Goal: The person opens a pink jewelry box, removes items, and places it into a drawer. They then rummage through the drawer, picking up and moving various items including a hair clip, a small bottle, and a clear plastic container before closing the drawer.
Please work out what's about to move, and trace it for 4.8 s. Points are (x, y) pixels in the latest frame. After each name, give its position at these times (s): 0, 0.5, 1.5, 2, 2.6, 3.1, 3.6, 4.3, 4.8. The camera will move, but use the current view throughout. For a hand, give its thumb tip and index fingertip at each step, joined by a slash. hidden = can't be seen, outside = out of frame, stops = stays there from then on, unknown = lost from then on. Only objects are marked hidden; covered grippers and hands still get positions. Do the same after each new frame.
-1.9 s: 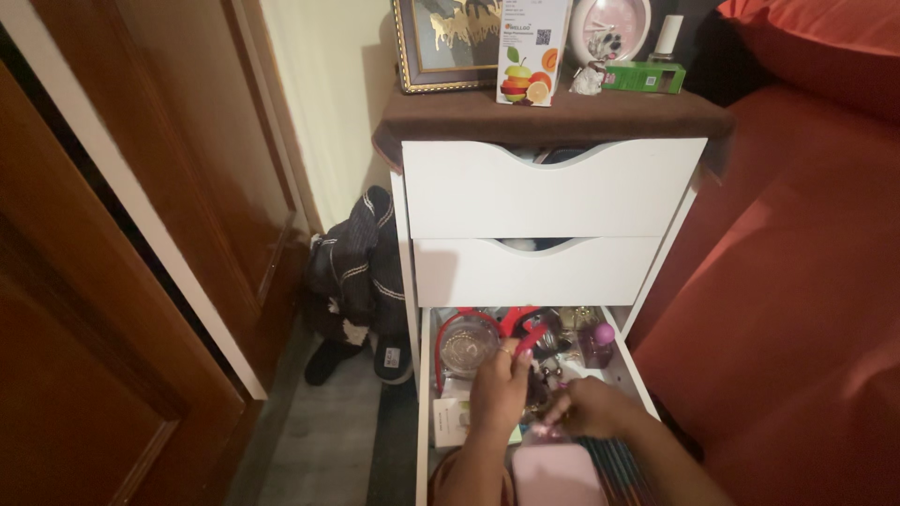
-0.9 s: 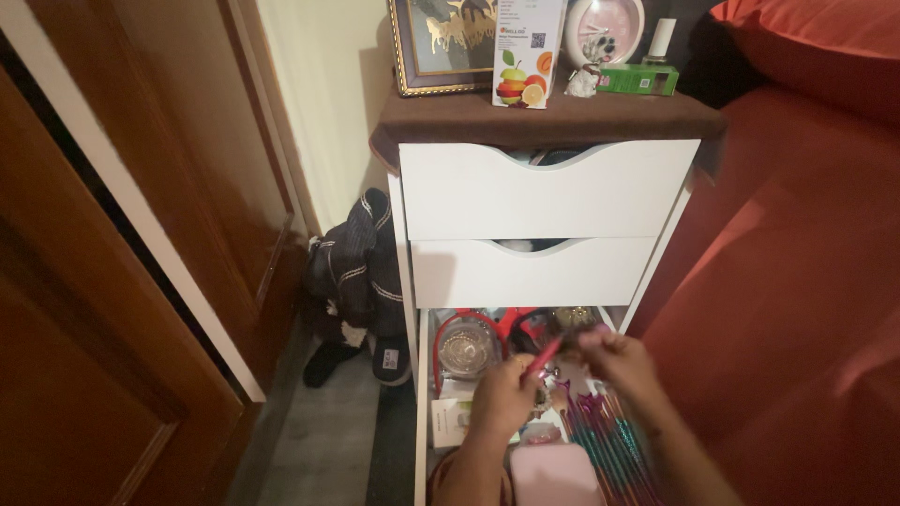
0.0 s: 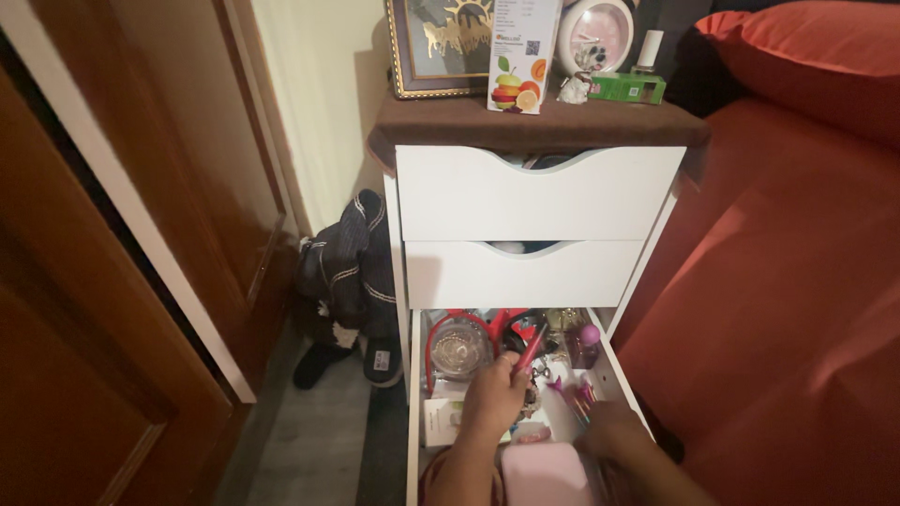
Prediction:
pink cosmetic tube: (530, 350) (525, 345) (512, 332) (487, 327) (490, 330) (497, 335) (505, 336) (518, 340) (512, 339)
bunch of iridescent makeup brushes: (586, 415) (575, 409) (609, 346) (572, 339) (584, 393) (588, 416) (602, 438) (595, 422) (598, 433)
left hand: (525, 369)/(522, 361) (520, 363)/(520, 360) (521, 348)/(524, 356) (495, 341)/(510, 342) (504, 345)/(512, 345) (510, 348)/(515, 348) (519, 349)/(524, 352) (523, 347)/(530, 368) (519, 348)/(527, 365)
right hand: (578, 447)/(595, 427) (572, 434)/(587, 421) (610, 319)/(599, 328) (580, 311)/(564, 321) (576, 415)/(586, 414) (582, 433)/(603, 420) (600, 436)/(614, 406) (601, 445)/(600, 437) (613, 444)/(613, 439)

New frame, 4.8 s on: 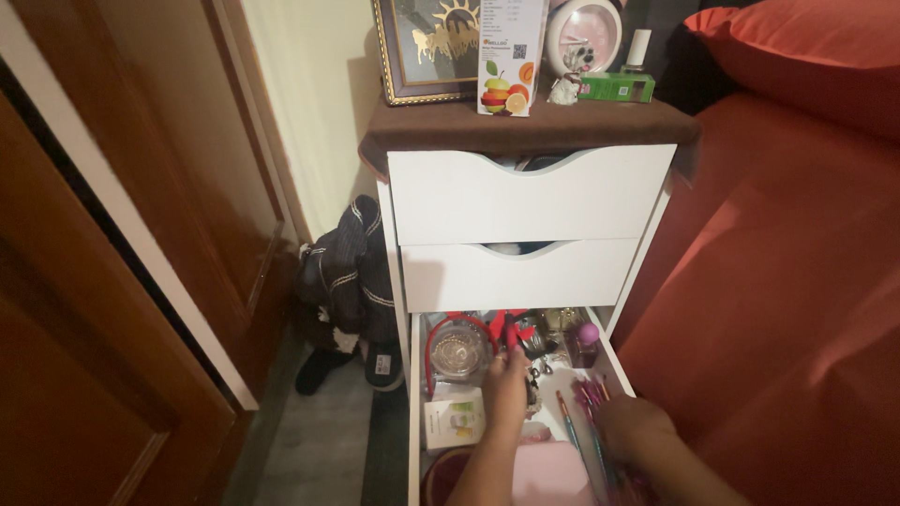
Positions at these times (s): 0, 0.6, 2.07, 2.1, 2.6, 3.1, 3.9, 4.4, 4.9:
pink cosmetic tube: (510, 339) (535, 360) hidden hidden hidden hidden hidden hidden hidden
bunch of iridescent makeup brushes: (595, 430) (605, 448) stops
small clear and pink trinket: (534, 433) (534, 433) (534, 433) (534, 433) (536, 430) (558, 386) hidden hidden hidden
left hand: (518, 348)/(526, 364) (546, 356)/(543, 374) (528, 356)/(533, 350) (525, 354)/(530, 348) (521, 359)/(523, 353) (513, 360)/(517, 353) (448, 342)/(449, 340) (455, 449)/(471, 393) (468, 382)/(455, 392)
right hand: (613, 441)/(613, 436) (587, 452)/(570, 442) (580, 420)/(568, 413) (577, 426)/(559, 417) (543, 437)/(546, 427) (574, 394)/(571, 379) (564, 396)/(549, 389) (497, 445)/(476, 395) (501, 429)/(506, 398)

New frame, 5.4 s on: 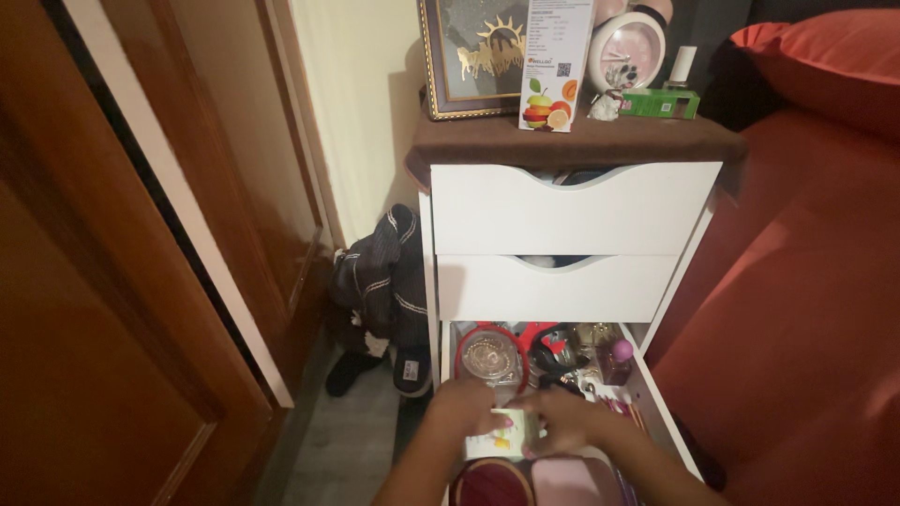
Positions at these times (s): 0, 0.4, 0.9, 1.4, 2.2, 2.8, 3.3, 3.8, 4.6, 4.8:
small white and green box: (496, 434) (494, 432) (509, 406) (509, 406) hidden hidden hidden hidden hidden hidden
white drawer with cosmetics: (555, 424) (555, 424) (555, 424) (555, 415) (547, 361) (538, 352) (523, 379) hidden hidden hidden
white drawer with bangles and hair accessories: (554, 290) (554, 290) (554, 290) (554, 290) (554, 290) (554, 290) (556, 301) (580, 384) stops
clear plastic pouch: hidden hidden hidden hidden hidden hidden hidden (527, 340) (540, 377) (553, 361)
left hand: (507, 429)/(485, 414) (484, 434)/(491, 410) (516, 453)/(497, 429) outside/(523, 435) (488, 351)/(501, 321) (465, 305)/(517, 262) (510, 294)/(493, 244) (491, 261)/(469, 246) (496, 286)/(472, 296) (496, 278)/(474, 282)
right hand: (532, 458)/(502, 413) (529, 417)/(522, 401) (535, 488)/(526, 466) outside/(511, 451) (529, 364)/(510, 306) (535, 344)/(530, 271) (520, 314)/(533, 267) (582, 455)/(567, 409) (578, 344)/(598, 346) (597, 309)/(590, 335)

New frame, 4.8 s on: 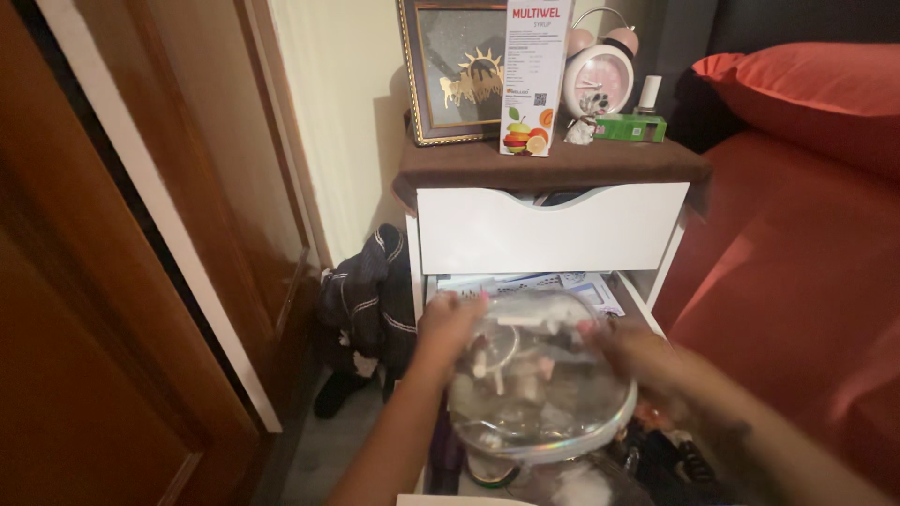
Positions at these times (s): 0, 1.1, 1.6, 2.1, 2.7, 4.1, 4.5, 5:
clear plastic pouch: (540, 379) (518, 267) (480, 260) (295, 360) (378, 435) hidden hidden hidden
beige and dark hair claw clips: hidden hidden (608, 381) (586, 390) hidden (589, 382) stops
stack of sticker sheets: (534, 288) (534, 288) (534, 288) (534, 288) (534, 288) (534, 278) (512, 271) (503, 270)
left hand: (483, 299)/(462, 304) (438, 302)/(456, 267) (403, 306)/(424, 284) (232, 370)/(264, 351) (347, 411)/(367, 424) (502, 321)/(495, 279) (479, 301)/(492, 290) (476, 295)/(484, 287)
right hand: (580, 328)/(575, 353) (558, 193)/(537, 171) (580, 325)/(556, 286) (579, 360)/(556, 337) (540, 393)/(521, 374) (551, 331)/(581, 286) (562, 313)/(605, 282) (575, 338)/(569, 316)

